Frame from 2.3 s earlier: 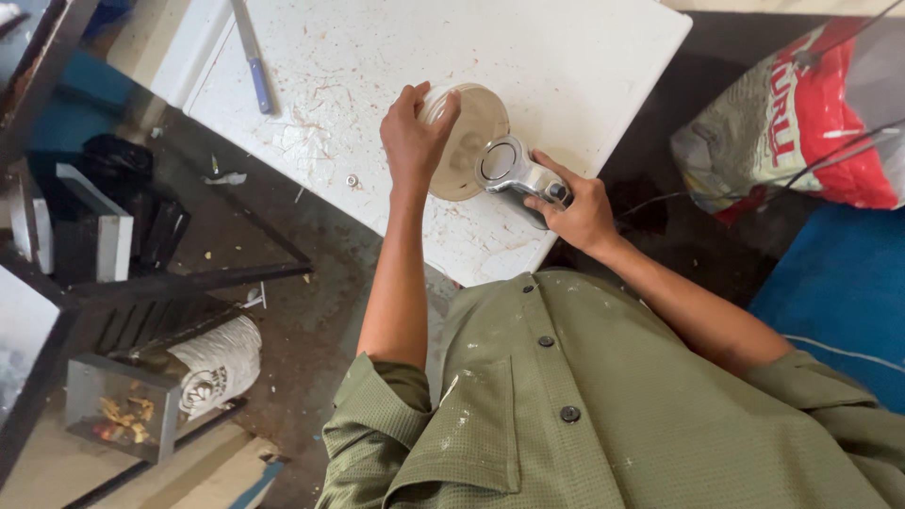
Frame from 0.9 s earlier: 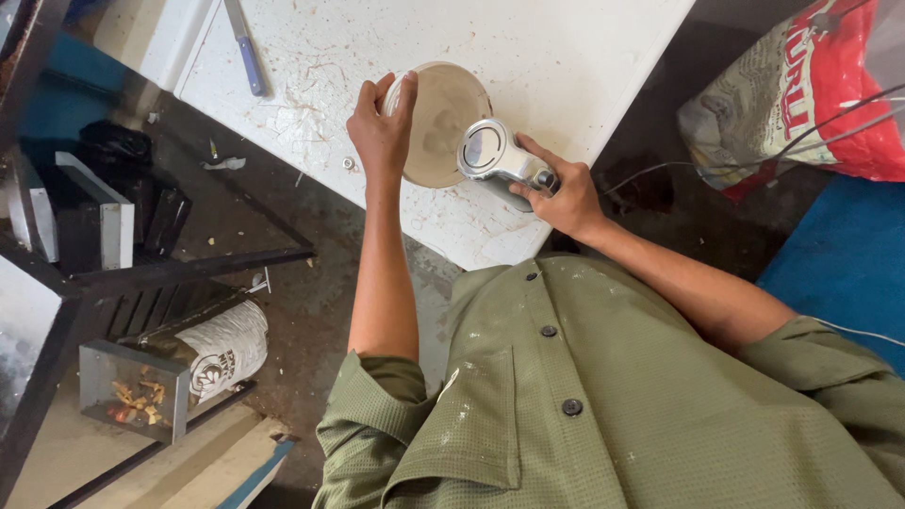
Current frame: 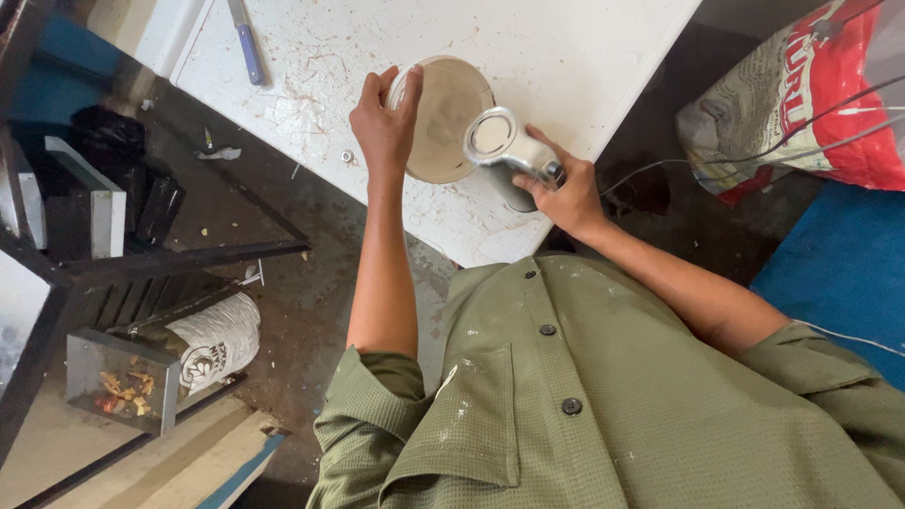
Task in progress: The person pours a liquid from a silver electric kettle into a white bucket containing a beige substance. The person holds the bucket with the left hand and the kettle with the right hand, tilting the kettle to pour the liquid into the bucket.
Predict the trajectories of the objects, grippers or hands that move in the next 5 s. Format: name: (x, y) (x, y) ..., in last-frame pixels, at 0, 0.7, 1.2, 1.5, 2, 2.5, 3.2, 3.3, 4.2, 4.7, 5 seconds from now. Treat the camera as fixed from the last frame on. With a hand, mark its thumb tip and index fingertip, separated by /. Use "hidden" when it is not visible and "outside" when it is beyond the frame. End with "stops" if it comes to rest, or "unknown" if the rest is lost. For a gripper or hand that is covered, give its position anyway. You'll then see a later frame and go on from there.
silver kettle-like electric hand mixer: (511, 154) (503, 165) (506, 157) (496, 173) (508, 155) (507, 153) (502, 161) (509, 151) (507, 153) (509, 148) (498, 162)
right hand: (514, 182)/(525, 126) (530, 192)/(521, 137) (515, 184)/(522, 131) (532, 203)/(518, 146) (515, 182)/(523, 131) (510, 177)/(527, 121) (512, 186)/(517, 134) (510, 176)/(528, 120) (511, 177)/(526, 124) (511, 174)/(529, 118) (516, 190)/(514, 139)

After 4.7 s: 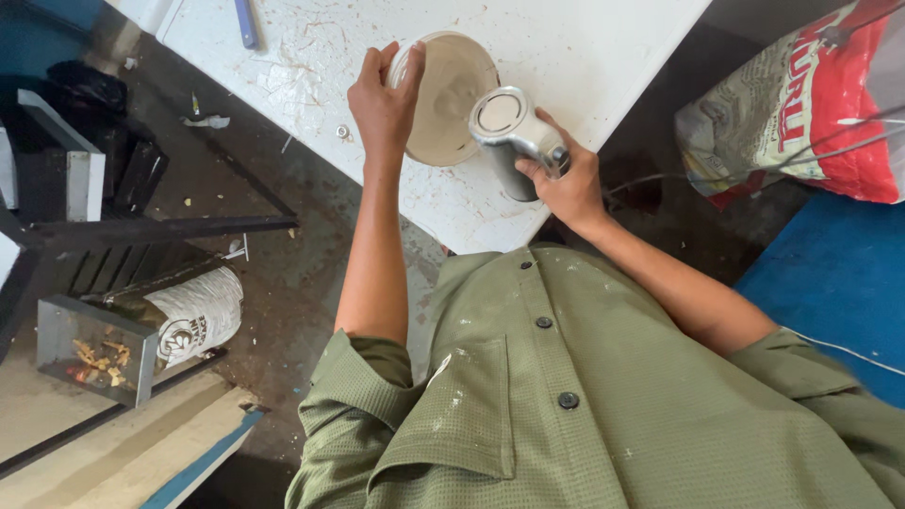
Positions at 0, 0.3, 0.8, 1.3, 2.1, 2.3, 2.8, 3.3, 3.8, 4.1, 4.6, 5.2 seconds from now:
silver kettle-like electric hand mixer: (516, 139) (503, 152) (511, 146) (514, 142) (512, 142) (511, 129) (506, 146) (507, 146) (507, 154) (504, 143) (500, 148) (516, 144)
left hand: (419, 48)/(397, 62) (414, 47)/(396, 56) (414, 47)/(396, 56) (414, 45)/(396, 66) (429, 40)/(403, 43) (436, 42)/(408, 47) (433, 39)/(407, 49) (431, 41)/(402, 67) (425, 40)/(413, 37) stops
right hand: (516, 165)/(539, 108) (520, 182)/(521, 129) (515, 174)/(530, 119) (511, 166)/(532, 108) (533, 171)/(532, 114) (519, 156)/(531, 100) (515, 178)/(525, 120) (513, 175)/(522, 119) (517, 181)/(526, 126) (513, 175)/(524, 117) (514, 180)/(522, 123) (520, 164)/(534, 110)

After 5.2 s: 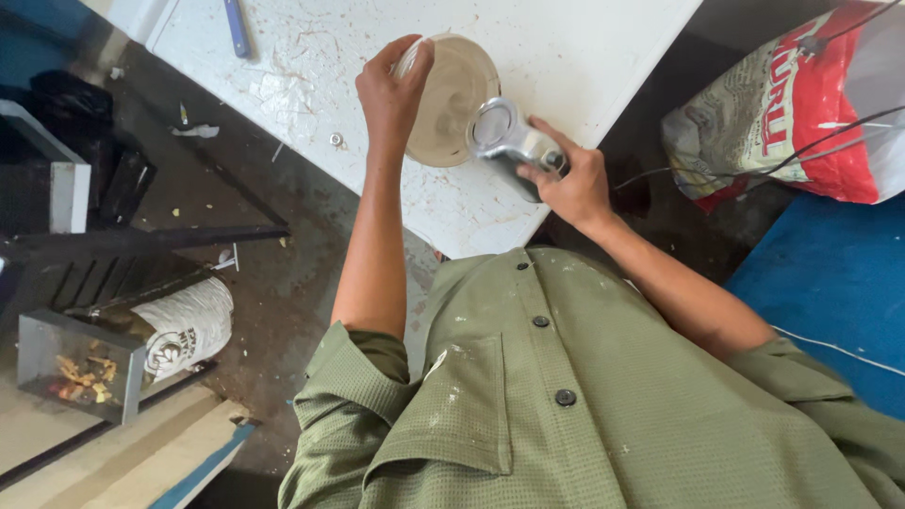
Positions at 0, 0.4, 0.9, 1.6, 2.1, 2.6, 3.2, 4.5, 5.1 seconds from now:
white plastic bucket: (447, 99) (449, 102) (450, 103) (447, 100) (451, 98) (436, 102) (425, 116) (440, 84) (411, 126)
silver kettle-like electric hand mixer: (512, 147) (515, 140) (508, 137) (509, 136) (499, 143) (504, 148) (502, 154) (510, 140) (494, 138)
left hand: (427, 45)/(416, 42) (433, 47)/(420, 42) (436, 48)/(423, 43) (434, 44)/(420, 41) (437, 41)/(425, 36) (418, 62)/(400, 47) (392, 81)/(368, 113) (399, 64)/(381, 90) (371, 99)/(358, 105)
right hand: (516, 167)/(529, 113) (519, 162)/(532, 107) (512, 168)/(524, 110) (516, 163)/(525, 107) (508, 175)/(517, 118) (513, 174)/(522, 118) (509, 180)/(518, 124) (516, 162)/(525, 107) (507, 157)/(506, 105)

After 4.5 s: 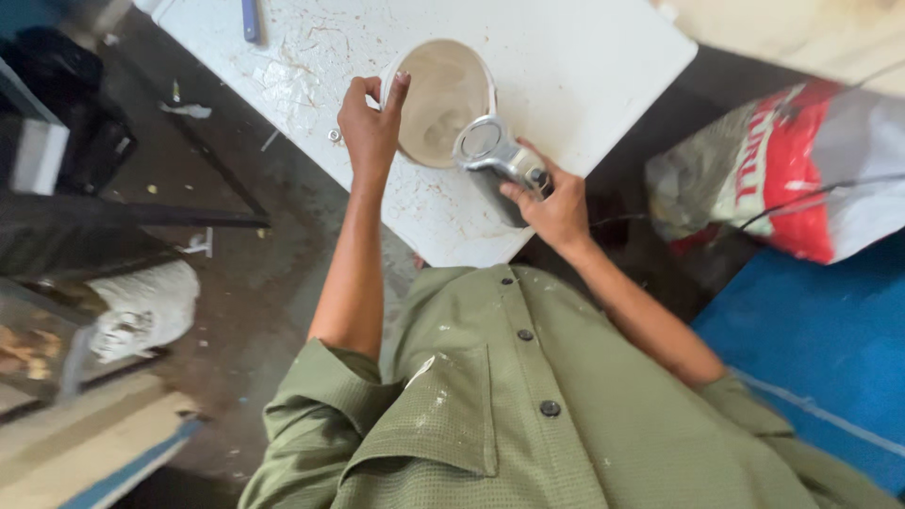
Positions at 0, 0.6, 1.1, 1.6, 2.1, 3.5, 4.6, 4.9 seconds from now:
white plastic bucket: (440, 102) (407, 136) (396, 152) (394, 147) (394, 141) (384, 121) stops
silver kettle-like electric hand mixer: (501, 165) (486, 161) (460, 179) (458, 174) (447, 170) (465, 136) (443, 149) (450, 149)
left hand: (404, 75)/(382, 96) (373, 102)/(357, 106) (369, 125)/(342, 124) (360, 112)/(350, 140) (365, 106)/(351, 110) (346, 97)/(331, 100) (357, 102)/(337, 101) (359, 105)/(338, 102)
right hand: (504, 187)/(519, 138) (495, 181)/(502, 132) (476, 191)/(459, 142) (472, 184)/(454, 137) (459, 184)/(447, 137) (470, 151)/(470, 124) (458, 166)/(443, 112) (462, 165)/(455, 111)

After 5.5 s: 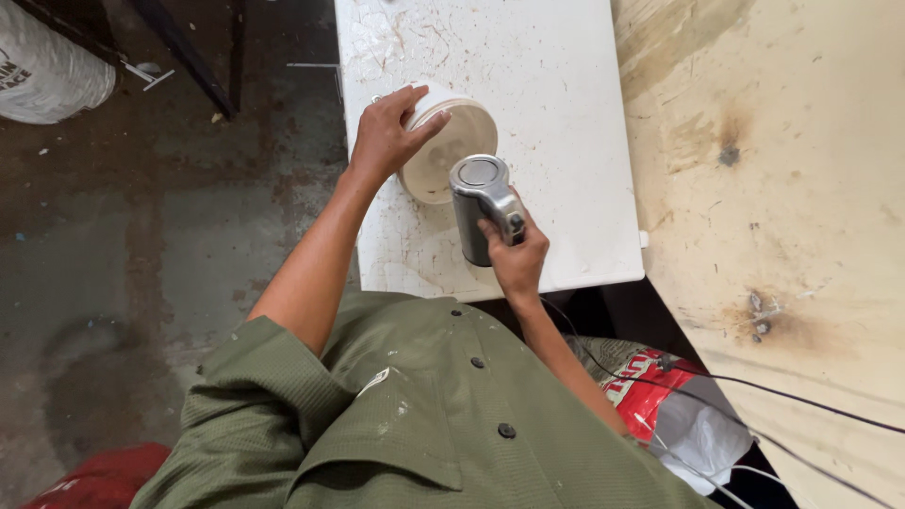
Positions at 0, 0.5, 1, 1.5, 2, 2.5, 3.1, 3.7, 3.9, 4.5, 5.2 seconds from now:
white plastic bucket: (447, 143) (444, 143) (448, 143) (448, 156) stops
silver kettle-like electric hand mixer: (486, 205) (480, 208) (479, 214) (475, 221) (477, 226) (474, 228) (480, 229) (479, 227) (465, 229) (479, 227) (461, 227)
left hand: (450, 113)/(426, 83) (441, 112)/(414, 91) (441, 116)/(413, 83) (456, 144)/(438, 99) (449, 116)/(402, 119) (444, 127)/(414, 122) (457, 133)/(414, 136) (452, 127)/(408, 131) stops
right hand: (485, 221)/(511, 187) (481, 229)/(503, 192) (477, 237)/(504, 199) (469, 245)/(497, 210) (472, 253)/(503, 217) (471, 256)/(500, 217) (473, 253)/(503, 220) (472, 246)/(504, 215) (471, 262)/(493, 217) (468, 245)/(504, 213) (463, 259)/(485, 221)

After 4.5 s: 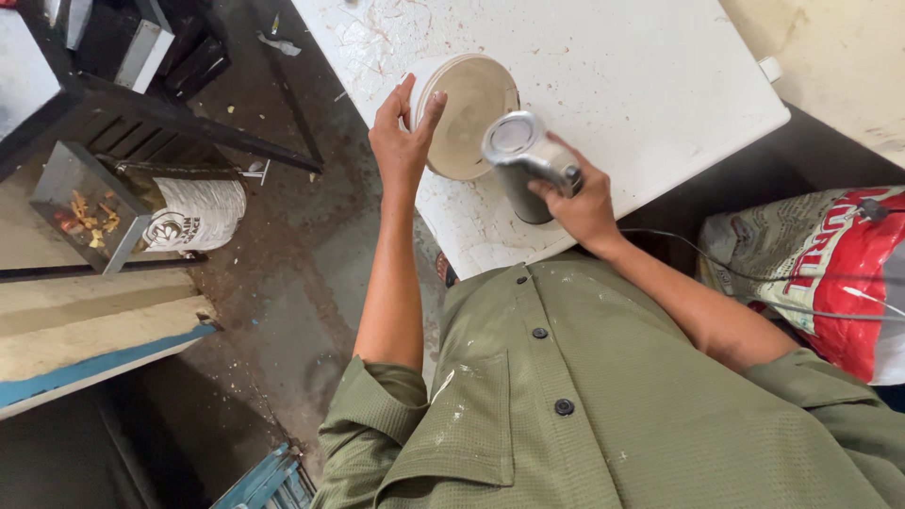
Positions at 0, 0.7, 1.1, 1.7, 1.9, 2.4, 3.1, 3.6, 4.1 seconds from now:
white plastic bucket: (465, 116) (463, 117) (460, 113) (444, 104) (445, 104) (461, 112) (455, 105) (459, 96) (457, 95)
silver kettle-like electric hand mixer: (527, 163) (517, 170) (531, 153) (521, 150) (525, 146) (538, 132) (532, 132) (531, 131) (539, 128)
left hand: (439, 94)/(408, 126) (439, 95)/(407, 126) (433, 95)/(398, 84) (405, 97)/(398, 139) (411, 99)/(386, 96) (457, 101)/(420, 80) (435, 88)/(399, 76) (437, 85)/(397, 69) (431, 90)/(394, 78)
right hand: (528, 186)/(545, 132) (536, 200)/(540, 147) (537, 176)/(550, 123) (533, 169)/(537, 116) (531, 165)/(540, 112) (547, 156)/(559, 107) (537, 152)/(544, 108) (538, 148)/(550, 91) (544, 149)/(557, 94)

